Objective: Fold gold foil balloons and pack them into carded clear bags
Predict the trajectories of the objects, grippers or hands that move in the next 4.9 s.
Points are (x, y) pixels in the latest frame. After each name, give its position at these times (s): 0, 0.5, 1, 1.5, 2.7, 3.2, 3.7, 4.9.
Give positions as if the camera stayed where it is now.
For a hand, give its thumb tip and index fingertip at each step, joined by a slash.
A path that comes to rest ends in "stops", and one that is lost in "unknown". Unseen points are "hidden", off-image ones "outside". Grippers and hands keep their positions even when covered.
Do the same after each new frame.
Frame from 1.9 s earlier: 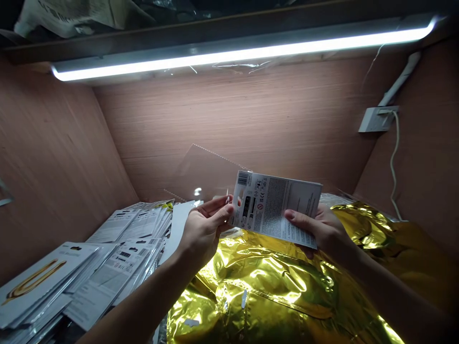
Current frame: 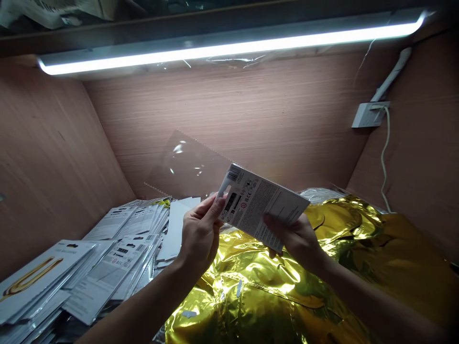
printed white card packet: (262, 206) (251, 212) (235, 207) (232, 205) (223, 202) (217, 198) (212, 196) (219, 205)
clear plastic bag: (189, 169) (204, 182) (233, 204) (232, 205) (223, 202) (219, 199) (214, 197) (221, 207)
left hand: (227, 198)/(228, 189) (220, 194)/(219, 189) (235, 206)/(230, 199) (236, 207)/(228, 199) (234, 205)/(226, 197) (227, 201)/(222, 193) (215, 195)/(217, 191) (218, 201)/(224, 197)
right hand: (265, 218)/(266, 230) (260, 226)/(259, 230) (258, 218)/(263, 232) (256, 223)/(259, 229) (253, 225)/(252, 227) unknown

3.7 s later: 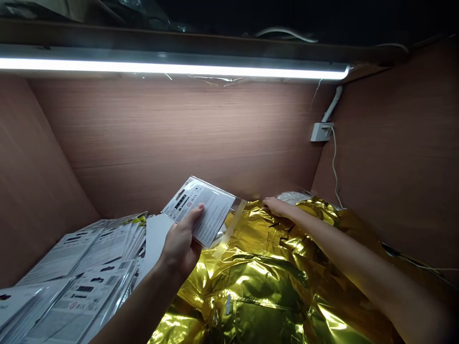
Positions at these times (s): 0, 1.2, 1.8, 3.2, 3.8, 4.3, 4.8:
printed white card packet: (199, 209) (208, 219) (200, 218) (211, 220) (206, 222) (211, 250) (212, 253)
clear plastic bag: (202, 210) (210, 221) (202, 219) (213, 223) (207, 225) (211, 251) (212, 253)
thin white straw: hidden (253, 204) (244, 198) hidden hidden hidden hidden
left hand: (202, 208)/(204, 204) (207, 214)/(212, 210) (210, 213)/(198, 204) (221, 222)/(218, 213) (216, 223)/(213, 215) (216, 260)/(192, 228) (215, 280)/(217, 278)
right hand: (259, 197)/(259, 192) (272, 191)/(274, 184) (257, 208)/(248, 193) (250, 234)/(245, 224) (244, 230)/(237, 226) (227, 285)/(225, 291) (218, 293)/(220, 302)

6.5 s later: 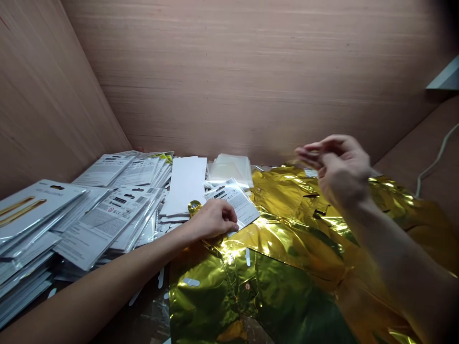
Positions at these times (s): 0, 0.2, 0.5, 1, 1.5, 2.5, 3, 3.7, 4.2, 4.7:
printed white card packet: (233, 204) (236, 200) (237, 199) (244, 198) (245, 199) (237, 213) (238, 209) (242, 201) (242, 200) (252, 171)
clear plastic bag: (233, 204) (236, 200) (237, 199) (244, 198) (245, 199) (237, 213) (238, 209) (242, 201) (242, 200) (252, 171)
thin adhesive backing strip: (293, 161) (277, 169) hidden hidden hidden hidden hidden hidden hidden hidden
left hand: (240, 228)/(237, 225) (249, 239)/(246, 233) (250, 242)/(247, 240) (249, 236)/(247, 227) (247, 230)/(238, 237) (223, 233)/(235, 230) (243, 224)/(233, 219) (238, 229)/(248, 231) (247, 229)/(243, 235) (250, 212)/(235, 222)
right hand: (310, 156)/(308, 152) (274, 204)/(260, 205) (270, 214)/(255, 216) (261, 213)/(256, 215) (259, 204)/(259, 207) (259, 207)/(264, 204) (258, 207)/(261, 202) (252, 213)/(257, 199) (256, 199)/(254, 199) (268, 179)/(265, 175)

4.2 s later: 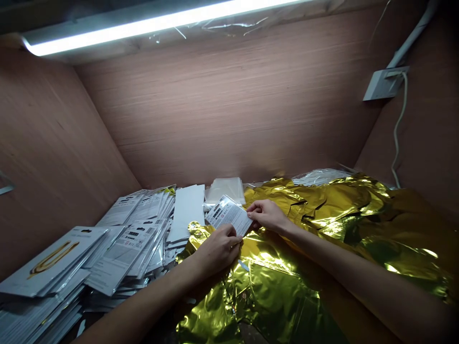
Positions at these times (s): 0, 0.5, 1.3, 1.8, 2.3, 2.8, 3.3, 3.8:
printed white card packet: (229, 218) (229, 194) (229, 185) (48, 210) (49, 261) (46, 264) (28, 267) (28, 267)
clear plastic bag: (229, 218) (229, 194) (229, 185) (48, 210) (49, 261) (46, 264) (28, 267) (28, 267)
gold foil balloon: (245, 294) (245, 294) (245, 294) (245, 294) (245, 294) (245, 294) (245, 294) (229, 287)
left hand: (242, 244)/(241, 250) (239, 227)/(230, 238) (224, 211)/(232, 217) (39, 222)/(33, 212) (74, 270)/(72, 258) (49, 266)/(55, 257) (111, 259)/(118, 244) (208, 237)/(218, 233)
right hand: (248, 215)/(247, 215) (250, 196)/(249, 193) (251, 214)/(243, 212) (250, 220)/(245, 215) (248, 222)/(243, 223) (248, 225)/(246, 226) unknown

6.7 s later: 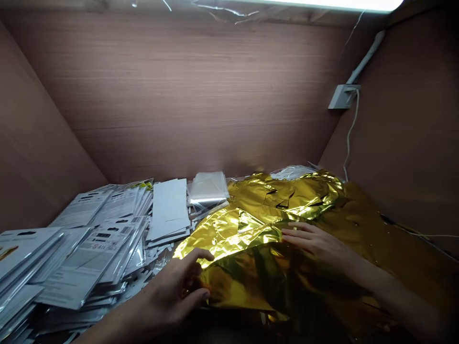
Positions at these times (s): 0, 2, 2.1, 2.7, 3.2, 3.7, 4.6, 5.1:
gold foil balloon: (240, 258) (239, 255) (238, 255) (238, 249) (237, 245) (235, 253) (229, 256) (231, 254)
left hand: (203, 292)/(210, 263) (208, 269)/(205, 268) (210, 268)/(203, 277) (213, 265)/(205, 245) (213, 265)/(208, 245) (205, 268)/(204, 243) (196, 281)/(209, 276) (201, 277)/(213, 267)
right hand: (295, 252)/(284, 248) (308, 233)/(300, 233) (295, 228)/(290, 229) (281, 224)/(279, 215) (252, 273)/(234, 259) (245, 285)/(228, 268) stops

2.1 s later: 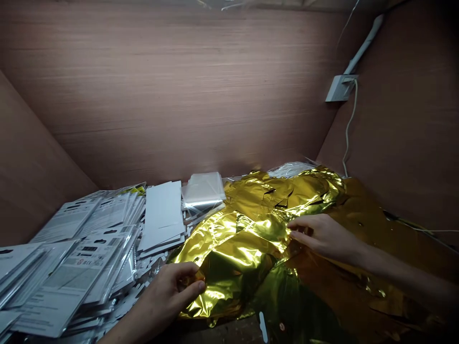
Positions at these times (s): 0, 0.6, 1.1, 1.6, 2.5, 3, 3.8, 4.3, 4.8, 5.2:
gold foil balloon: (235, 263) (236, 255) (234, 252) (232, 260) (227, 263) (229, 262) (221, 258) (220, 251) (225, 254) (220, 251)
left hand: (205, 280)/(199, 289) (208, 277)/(201, 253) (209, 277)/(204, 253) (200, 280)/(199, 251) (191, 296)/(205, 289) (196, 292)/(208, 279) (193, 277)/(173, 296) (211, 266)/(204, 288) (200, 257)/(198, 266) (201, 257)/(198, 260)
right hand: (294, 231)/(289, 232) (280, 226)/(277, 216) (250, 284)/(231, 268) (244, 296)/(225, 277) (243, 302)/(227, 276) (244, 300)/(228, 277) (228, 273)/(227, 276) (216, 284)/(214, 285) (221, 291)/(222, 295) (212, 291)/(208, 287)

